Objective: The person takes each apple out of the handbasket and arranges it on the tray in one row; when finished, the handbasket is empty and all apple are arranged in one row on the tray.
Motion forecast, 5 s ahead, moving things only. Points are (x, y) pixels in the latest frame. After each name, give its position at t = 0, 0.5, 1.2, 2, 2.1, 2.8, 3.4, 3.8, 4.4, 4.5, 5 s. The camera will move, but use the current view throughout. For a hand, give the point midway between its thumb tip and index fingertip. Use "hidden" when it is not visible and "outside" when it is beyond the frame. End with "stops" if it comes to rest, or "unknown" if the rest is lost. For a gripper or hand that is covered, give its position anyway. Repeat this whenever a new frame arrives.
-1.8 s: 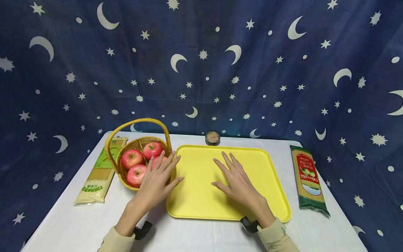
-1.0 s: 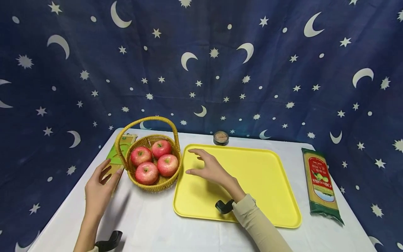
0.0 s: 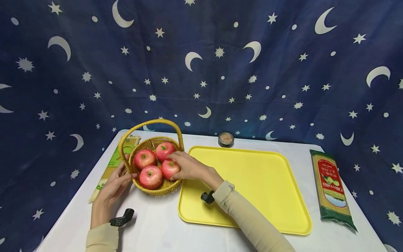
red apple: (170, 169) (170, 168) (172, 166) (189, 159) (192, 158) (206, 159) (208, 163) (210, 164) (214, 165) stops
right hand: (168, 168) (169, 168) (170, 166) (187, 160) (190, 158) (204, 160) (206, 164) (208, 164) (208, 159) (208, 156) (185, 161)

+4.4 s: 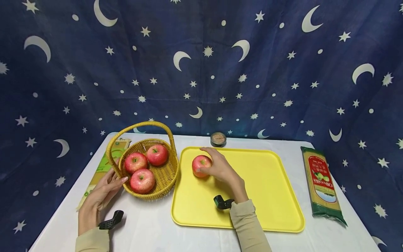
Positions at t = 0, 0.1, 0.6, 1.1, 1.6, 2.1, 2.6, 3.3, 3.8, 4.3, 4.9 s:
red apple: (142, 181) (142, 181) (142, 181) (142, 181) (147, 181) (146, 180) (152, 178) (186, 179) (219, 180) (229, 174) (227, 170)
right hand: (200, 160) (200, 157) (176, 164) (154, 174) (147, 179) (145, 180) (150, 176) (187, 179) (219, 179) (230, 173) (228, 169)

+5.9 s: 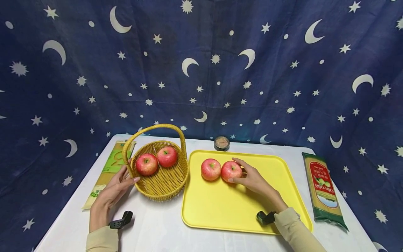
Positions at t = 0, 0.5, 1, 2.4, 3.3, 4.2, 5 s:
red apple: (167, 157) (167, 157) (167, 157) (164, 158) (165, 168) (164, 170) (190, 174)
right hand: (233, 170) (232, 163) (210, 159) (159, 156) (160, 171) (160, 172) (187, 174)

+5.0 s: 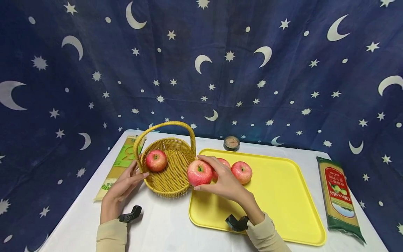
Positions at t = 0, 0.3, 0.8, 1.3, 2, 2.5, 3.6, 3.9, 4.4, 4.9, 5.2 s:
red apple: (200, 173) (219, 174) (245, 172) (260, 171) (263, 175) stops
right hand: (197, 173) (218, 174) (246, 170) (260, 167) (264, 172) (262, 174) (256, 166) (238, 162) (206, 162) (179, 165) (168, 165)

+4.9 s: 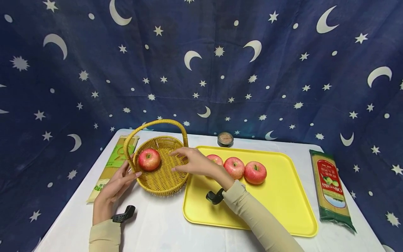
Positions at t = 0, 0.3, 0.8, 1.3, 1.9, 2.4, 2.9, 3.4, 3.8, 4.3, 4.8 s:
red apple: (149, 160) (149, 160) (148, 160) (148, 160) (147, 165) (155, 167) (161, 166) (168, 166) (184, 164) (215, 159) (243, 160)
right hand: (171, 163) (160, 163) (151, 159) (147, 159) (147, 166) (153, 166) (159, 165) (166, 166) (182, 164) (214, 159) (244, 160)

